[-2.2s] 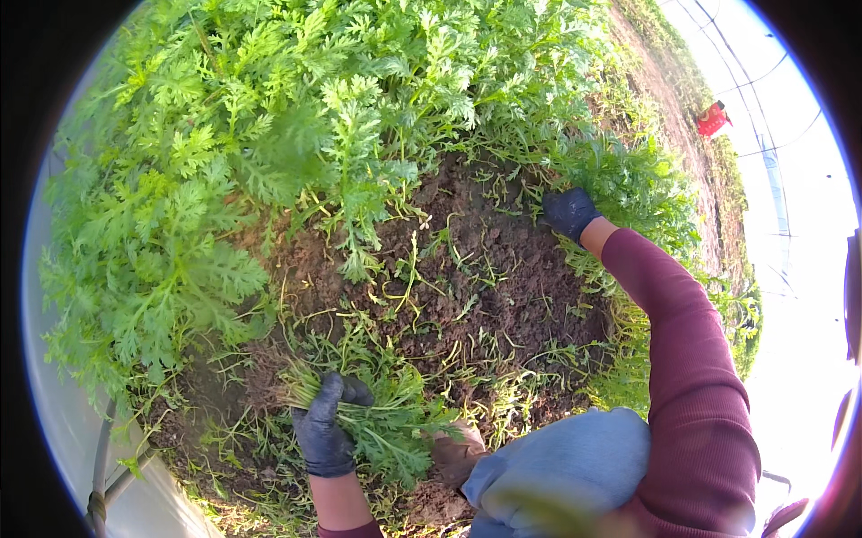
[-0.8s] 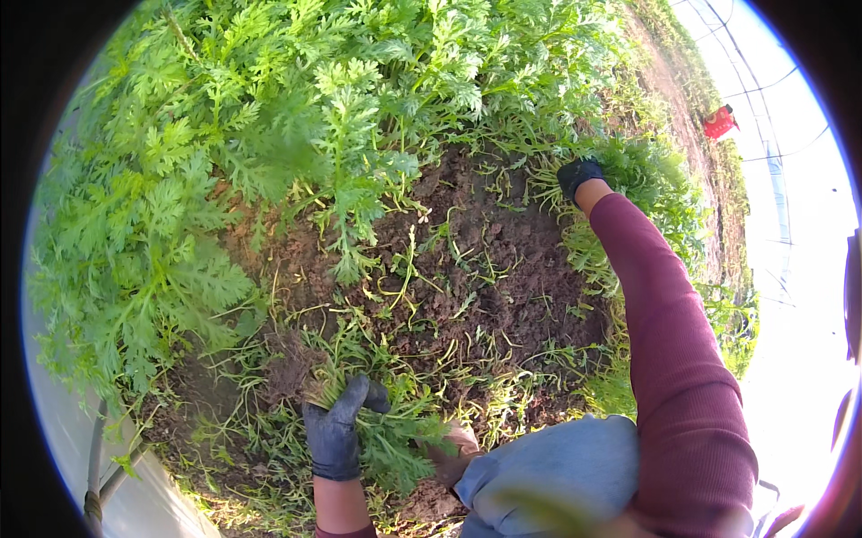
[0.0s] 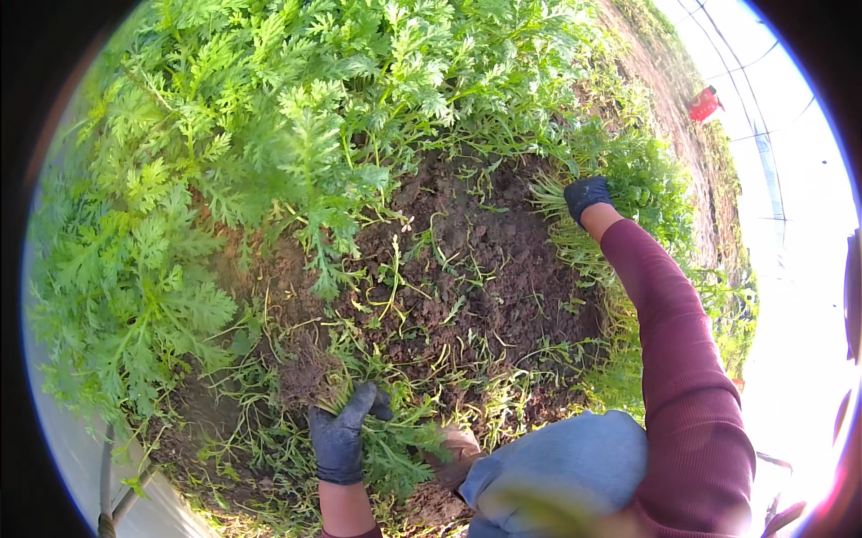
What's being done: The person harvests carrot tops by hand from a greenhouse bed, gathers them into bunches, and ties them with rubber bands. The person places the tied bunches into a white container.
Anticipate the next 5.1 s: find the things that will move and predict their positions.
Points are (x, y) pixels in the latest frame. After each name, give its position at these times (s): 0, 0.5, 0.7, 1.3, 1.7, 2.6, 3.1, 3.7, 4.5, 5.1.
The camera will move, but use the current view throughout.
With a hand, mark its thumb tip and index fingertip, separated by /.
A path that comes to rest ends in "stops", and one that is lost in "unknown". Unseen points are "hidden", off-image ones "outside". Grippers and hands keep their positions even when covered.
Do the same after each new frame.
bunch of leafy greens with roots: (357, 417) (349, 420) (350, 421) (362, 426) (379, 438) (404, 445) (371, 458) (376, 480) (373, 424) (393, 421)
left hand: (365, 387)/(368, 389) (360, 393)/(363, 391) (362, 392)/(365, 391) (372, 395)/(375, 394) (383, 413)/(401, 411) (419, 428)/(422, 401) (351, 438)/(373, 403) (334, 468)/(336, 449) (331, 409)/(332, 391) (355, 403)/(357, 382)
right hand: (579, 200)/(577, 197) (572, 196)/(574, 195) (575, 199)/(575, 198) (583, 239)/(586, 237) (511, 281)/(529, 266) (430, 437)/(426, 406) (408, 468)/(374, 420) (404, 490)/(395, 421) (586, 233)/(587, 234) (582, 287)/(590, 261)

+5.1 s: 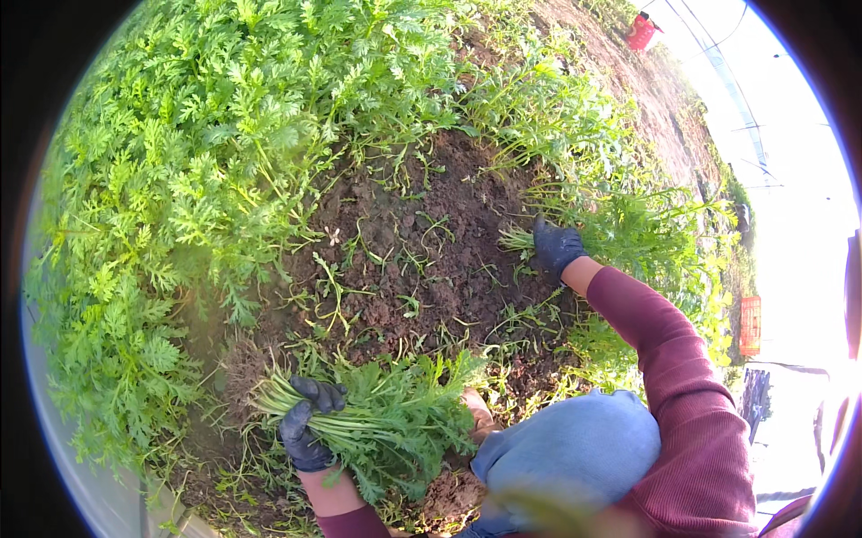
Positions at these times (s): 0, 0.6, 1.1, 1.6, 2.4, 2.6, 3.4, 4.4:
bunch of leafy greens with roots: (345, 420) (343, 424) (344, 415) (348, 413) (380, 418) (376, 419) (361, 413) (370, 423)
left hand: (304, 408)/(308, 390) (302, 416)/(306, 386) (305, 408)/(307, 381) (311, 408)/(314, 384) (368, 392)/(374, 372) (365, 391)/(373, 375) (342, 387)/(351, 351) (333, 428)/(348, 364)
right hand: (541, 246)/(541, 217) (541, 225)/(541, 221) (540, 198)/(538, 194) (545, 194)/(543, 191) (452, 272)/(461, 256) (439, 267)/(445, 259) (360, 452)/(327, 332) (305, 319)/(285, 270)

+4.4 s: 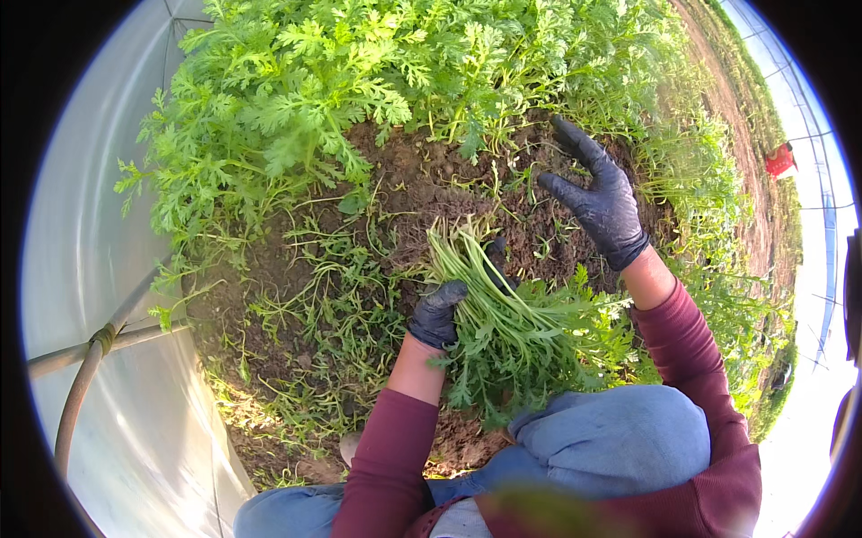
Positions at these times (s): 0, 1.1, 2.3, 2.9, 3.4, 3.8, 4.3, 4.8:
bunch of leafy greens with roots: (488, 307) (503, 307) (486, 290) (432, 296) (447, 286) (475, 291) (471, 295) (468, 301)
left hand: (464, 287)/(491, 251) (487, 302)/(497, 256) (484, 262)/(490, 243) (420, 255)/(419, 218) (460, 274)/(453, 244) (495, 273)/(488, 257) (489, 277)/(482, 262) (491, 279)/(483, 272)
right hand: (540, 172)/(544, 134) (473, 254)/(469, 241) (485, 332)/(479, 290) (520, 252)/(505, 259) (650, 262)/(658, 258) (640, 279)/(642, 281) (641, 254)/(643, 246) (653, 282)/(654, 281)

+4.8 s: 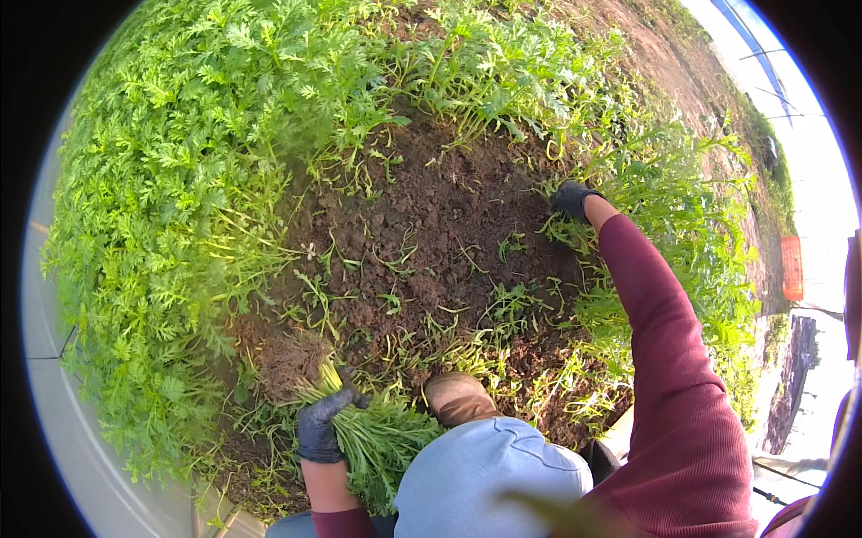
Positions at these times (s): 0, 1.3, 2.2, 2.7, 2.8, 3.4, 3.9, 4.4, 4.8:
bunch of leafy greens with roots: (347, 414) (332, 409) (339, 408) (339, 413) (338, 413) (345, 414) (345, 417) (309, 437) (303, 456)
left hand: (345, 393)/(352, 371) (292, 391)/(293, 368) (306, 391)/(309, 365) (307, 396)/(310, 368) (305, 397)/(310, 368) (316, 394)/(324, 370) (329, 398)/(339, 378) (283, 426)/(299, 413) (283, 436)/(300, 401)
right hand: (556, 208)/(559, 203) (573, 202)/(581, 193) (477, 248)/(480, 209) (590, 210)/(591, 210) (589, 215)/(590, 214) (585, 225)/(591, 222) (505, 182)/(514, 181) (265, 392)/(295, 381) (286, 433)/(265, 396)

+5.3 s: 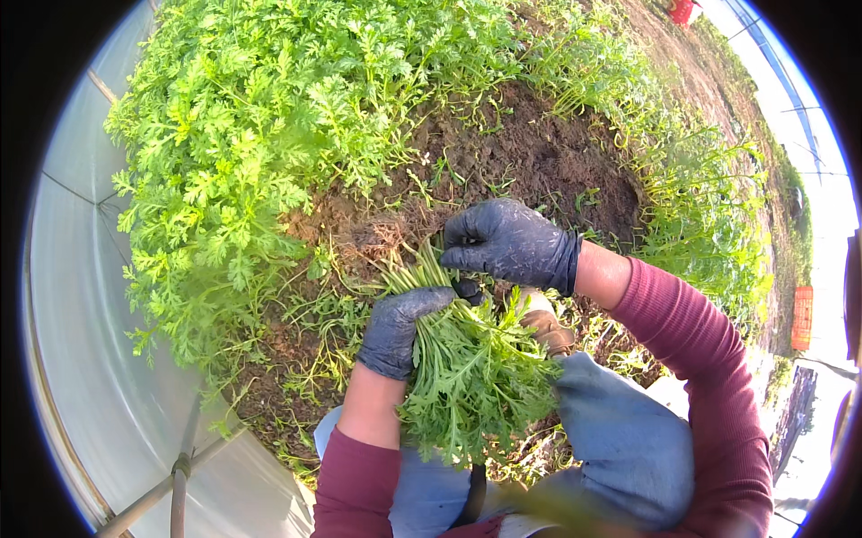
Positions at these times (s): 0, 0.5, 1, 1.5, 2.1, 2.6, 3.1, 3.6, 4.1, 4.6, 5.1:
bunch of leafy greens with roots: (438, 323) (402, 337) (415, 329) (427, 327) (404, 308) (380, 329) (388, 318) (427, 338) (441, 380) (422, 392) (428, 394)
thin leafy stem: (527, 235) (527, 235) (470, 228) (482, 215) (461, 309) hidden hidden hidden hidden hidden hidden
small leafy sprig: hidden hidden hidden hidden hidden hidden (653, 245) (592, 189) hidden hidden hidden
left hand: (439, 298)/(454, 291) (400, 317)/(412, 315) (413, 305)/(426, 304) (428, 292)/(441, 297) (391, 274)/(402, 262) (352, 302)/(358, 262) (364, 289)/(368, 256) (404, 312)/(404, 291) (420, 370)/(424, 333) (414, 375)/(396, 317) (421, 379)/(407, 322)
right hand: (449, 256)/(456, 247) (503, 246)/(508, 238) (495, 252)/(495, 238) (506, 234)/(499, 240) (485, 333)/(480, 310) (639, 245)/(634, 243) (639, 272)/(637, 263) (641, 215)/(611, 221) (621, 313)/(618, 300) (616, 315)/(619, 308) (622, 310)/(623, 310)

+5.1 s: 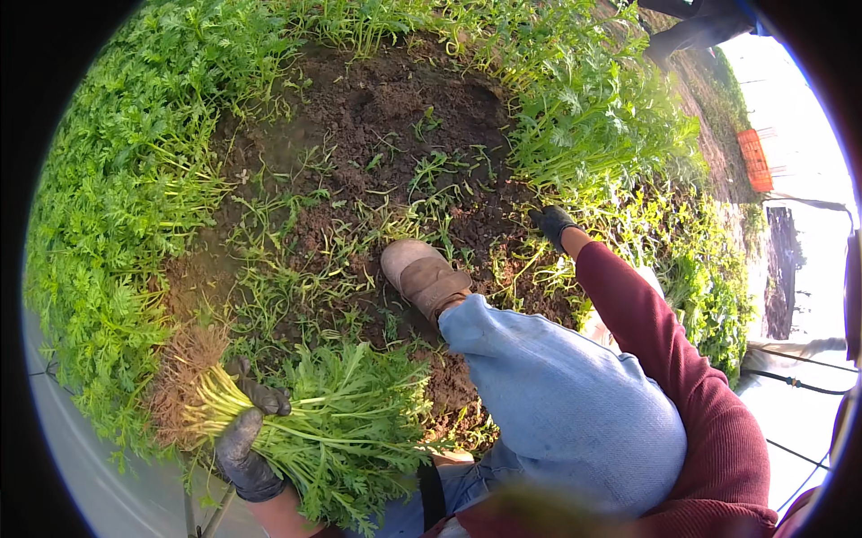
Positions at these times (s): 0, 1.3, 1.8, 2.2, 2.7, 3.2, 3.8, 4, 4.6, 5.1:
bunch of leafy greens with roots: (279, 422) (299, 415) (304, 423) (310, 428) (312, 397) (290, 398) (284, 389) (283, 387) (233, 439) (247, 482)
left hand: (252, 415)/(239, 359) (283, 410)/(270, 357) (298, 409)/(295, 367) (303, 410)/(310, 376) (284, 379)/(310, 357) (261, 376)/(276, 357) (257, 362)/(263, 340) (258, 366)/(262, 342) (192, 420)/(203, 388) (216, 482)/(228, 441)
right hand: (531, 221)/(534, 221) (531, 208)/(539, 204) (478, 193)/(480, 187) (426, 208)/(425, 213) (300, 358)/(300, 349) (380, 213)/(386, 229) (276, 363)/(290, 356) (271, 357)/(283, 340) (192, 405)/(178, 384) (102, 371)/(111, 361)

